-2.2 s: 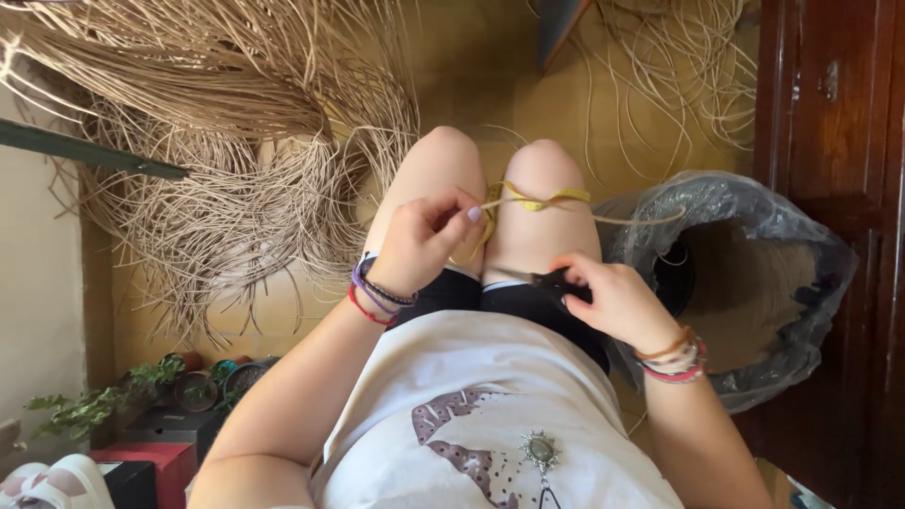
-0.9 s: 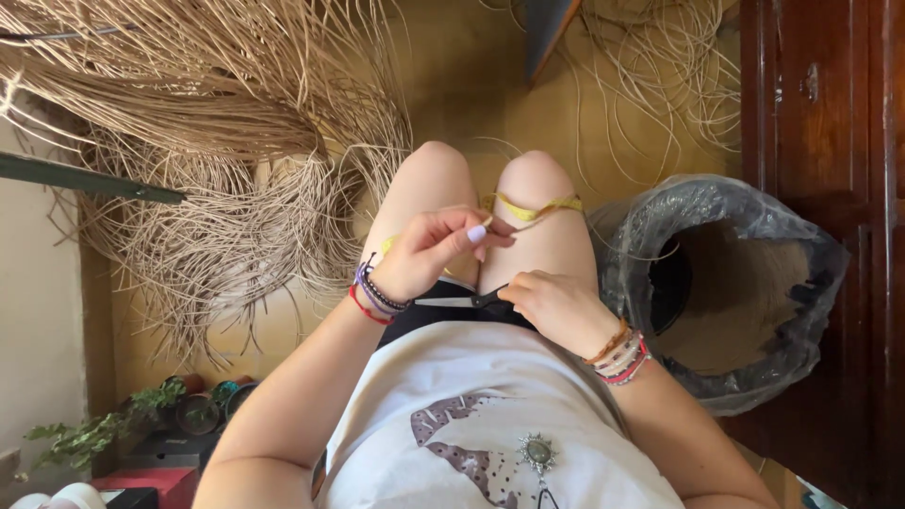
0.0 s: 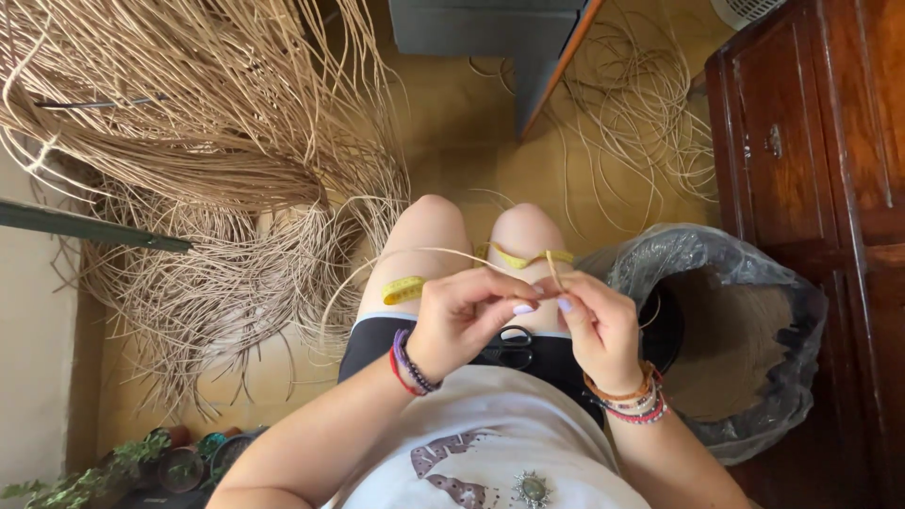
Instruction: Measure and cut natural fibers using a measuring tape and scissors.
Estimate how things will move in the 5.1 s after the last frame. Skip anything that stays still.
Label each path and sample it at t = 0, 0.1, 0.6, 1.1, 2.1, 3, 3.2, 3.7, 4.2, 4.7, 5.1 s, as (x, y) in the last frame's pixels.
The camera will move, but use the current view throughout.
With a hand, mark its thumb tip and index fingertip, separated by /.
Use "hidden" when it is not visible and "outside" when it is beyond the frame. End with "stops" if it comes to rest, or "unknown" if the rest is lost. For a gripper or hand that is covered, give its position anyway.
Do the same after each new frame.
bunch of tan fiber strands: (478, 260) (519, 293) (506, 286) (505, 293) (496, 293) (497, 229) (501, 278) (515, 217) (524, 243) (542, 296) (516, 293)
left hand: (534, 305)/(541, 295) (519, 288)/(529, 282) (503, 283)/(496, 262) (497, 284)/(498, 262) (490, 279)/(492, 273) (327, 177)/(325, 176) (461, 237)/(481, 189) (376, 240)/(365, 221) (390, 255)/(393, 254) (499, 303)/(501, 297) (484, 307)/(485, 217)
right hand: (562, 290)/(538, 292) (552, 298)/(532, 299) (524, 308)/(507, 310) (520, 313)/(502, 318) (515, 307)/(503, 311) (623, 258)/(615, 254) (553, 282)/(551, 278) (668, 281)/(662, 278) (685, 292)/(671, 288) (601, 305)/(597, 301) (585, 307)/(584, 304)

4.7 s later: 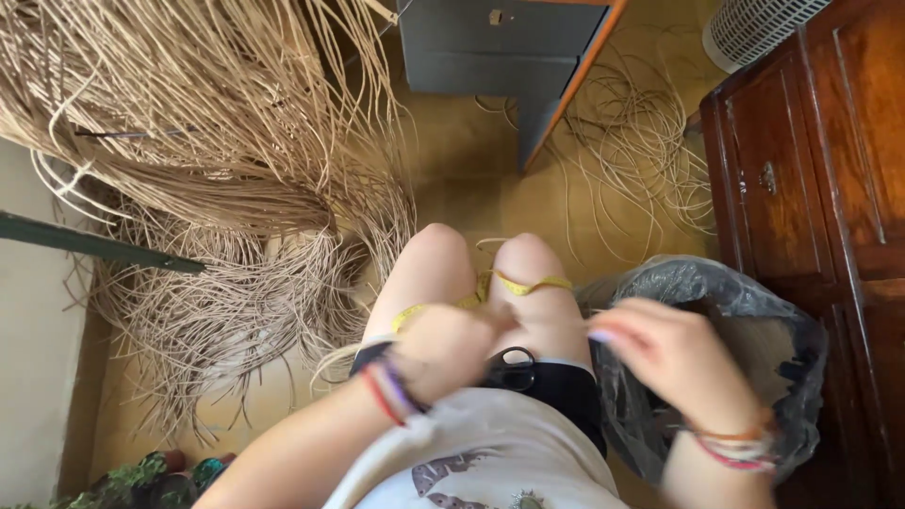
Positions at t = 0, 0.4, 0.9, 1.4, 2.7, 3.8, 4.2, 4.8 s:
bunch of tan fiber strands: (544, 324) (519, 320) (508, 256) (534, 274) (535, 312) (521, 332) (536, 304) (508, 291)
left hand: (503, 329)/(504, 324) (488, 333)/(490, 247) (382, 283)/(371, 266) (381, 278)/(385, 270) (459, 316)/(460, 306) (489, 364)/(498, 283) (464, 319)/(472, 316) (464, 305)/(453, 306)
right hand: (602, 333)/(598, 330) (586, 335)/(585, 332) (648, 329)/(643, 324) (689, 327)/(682, 321) (626, 331)/(627, 330) (575, 339)/(576, 336) (617, 311)/(614, 297) (556, 354)/(549, 327)

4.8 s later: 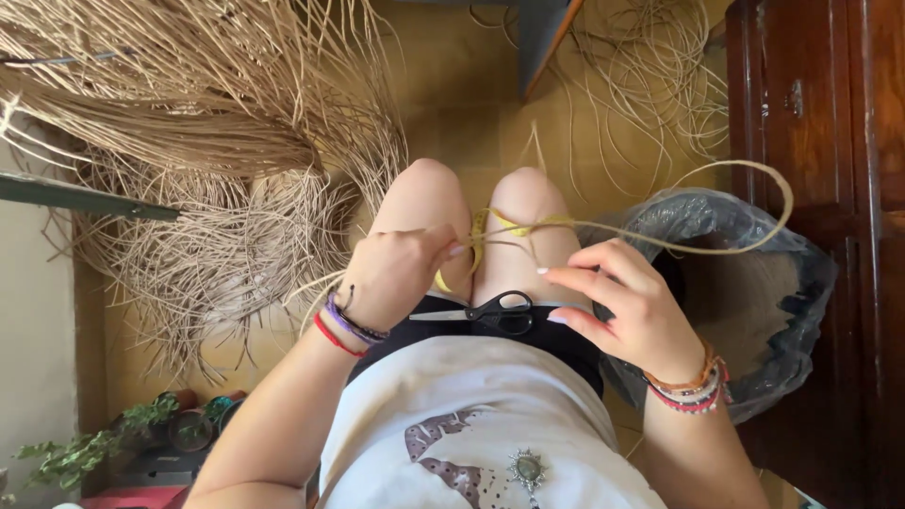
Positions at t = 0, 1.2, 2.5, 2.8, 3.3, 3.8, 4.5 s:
black-handled scissors: (481, 314) (481, 314) (481, 314) (481, 314) (481, 314) (481, 314) (509, 291)
bunch of tan fiber strands: (502, 233) (510, 275) (523, 291) (500, 244) (509, 267) (527, 272) (461, 234)
left hand: (454, 249)/(443, 251) (483, 282)/(476, 279) (522, 305)/(524, 240) (388, 248)/(387, 253) (430, 269)/(438, 285) (529, 293)/(523, 258) (450, 247)/(457, 269)
right hand: (552, 302)/(545, 274) (507, 285)/(503, 253) (535, 287)/(536, 291) (612, 266)/(602, 265) (582, 276)/(576, 279) (536, 276)/(538, 274) (529, 311)/(511, 276)

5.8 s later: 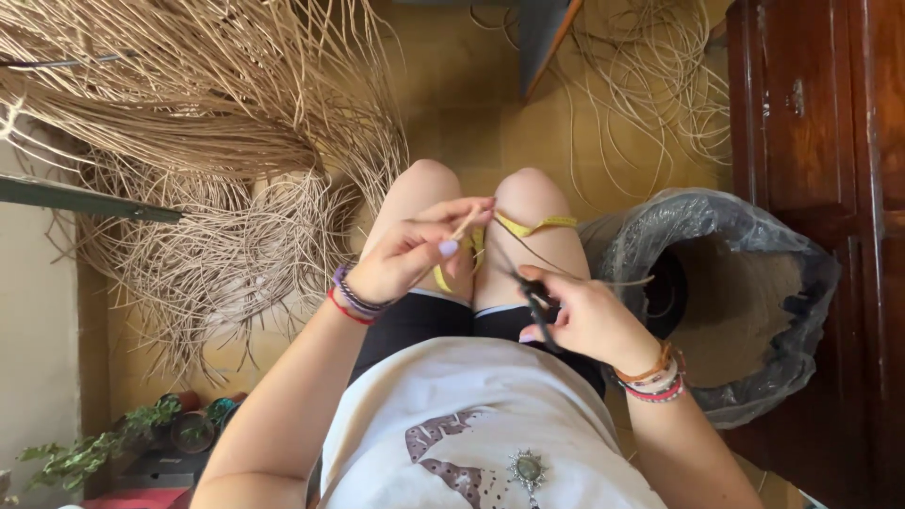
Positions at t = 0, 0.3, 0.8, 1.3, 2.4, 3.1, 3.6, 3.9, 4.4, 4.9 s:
black-handled scissors: (532, 294) (475, 325) (481, 319) stops
bunch of tan fiber strands: (464, 226) (467, 234) (518, 237) (523, 224) (467, 211) (525, 236) (559, 288) (520, 225) (545, 243) (567, 297)
left hand: (456, 247)/(457, 276) (458, 249)/(461, 278) (504, 237)/(505, 232) (526, 240)/(541, 229) (345, 184)/(378, 183) (403, 243)/(423, 228) (549, 294)/(531, 280) (366, 214)/(362, 227) (451, 255)/(457, 252) (561, 304)/(544, 287)
right hand: (525, 328)/(523, 270) (509, 316)/(497, 305) (555, 249)/(536, 255) (535, 251)/(517, 248) (592, 225)/(594, 214) (643, 250)/(653, 258) (591, 277)/(606, 288) (676, 266)/(683, 272) (638, 250)/(652, 260) (578, 287)/(606, 293)

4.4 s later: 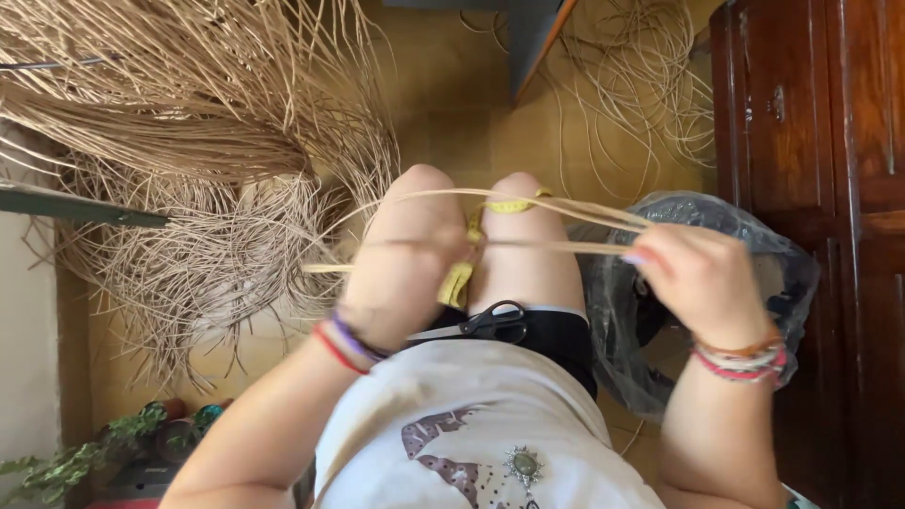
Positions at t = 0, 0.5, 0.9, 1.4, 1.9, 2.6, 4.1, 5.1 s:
bunch of tan fiber strands: (537, 246) (560, 299) (511, 258) (529, 242) (555, 269) (561, 284) (563, 252) (530, 220)
left hand: (445, 258)/(451, 256) (555, 306)/(537, 289) (407, 258)/(400, 242) (409, 236)/(399, 241) (518, 292)/(514, 283) (559, 324)/(563, 237) (552, 290)/(555, 248) (384, 227)/(385, 221)
right hand: (629, 252)/(642, 262) (571, 289)/(598, 294) (629, 281)/(637, 286) (657, 273)/(661, 281) (575, 275)/(591, 272) (562, 282)/(585, 287) (560, 264)/(574, 263) (672, 259)/(678, 262)

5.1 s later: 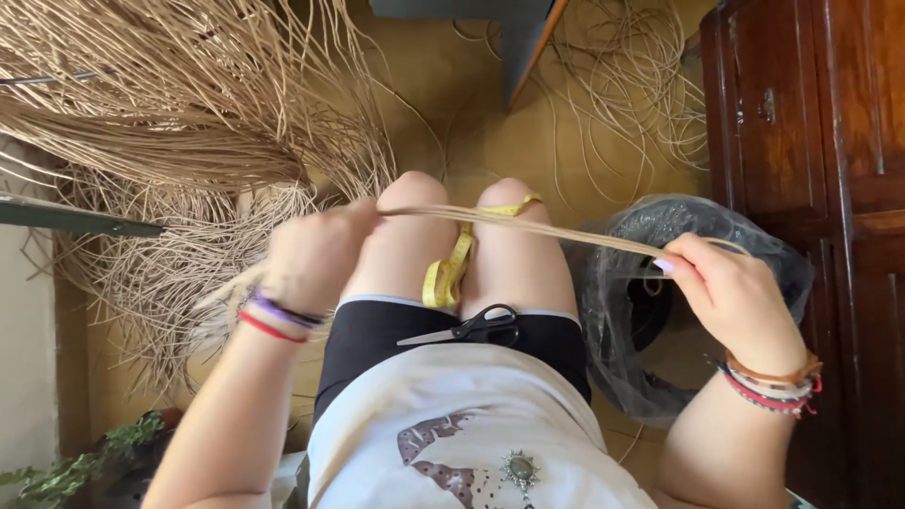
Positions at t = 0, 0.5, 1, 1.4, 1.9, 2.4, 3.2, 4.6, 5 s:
black-handled scissors: (470, 331) (470, 331) (470, 331) (470, 331) (454, 335) (532, 315) (530, 292) (467, 330) (467, 330)
bunch of tan fiber strands: (516, 225) (519, 259) (511, 281) (503, 267) (467, 239) (451, 250) (500, 294) (445, 218) (450, 214)
left hand: (373, 234)/(374, 228) (441, 264)/(440, 267) (514, 299)/(501, 279) (482, 282)/(475, 265) (454, 253)/(450, 266) (432, 263)/(434, 275) (479, 305)/(479, 330) (431, 233)/(436, 261) (445, 231)/(453, 244)
right hand: (658, 261)/(664, 265) (589, 278)/(583, 272) (530, 290)/(527, 284) (549, 268)/(541, 264) (488, 329)/(473, 311) (536, 358)/(516, 311) (548, 325)/(512, 323) (504, 280)/(500, 257) (496, 256)/(499, 255)

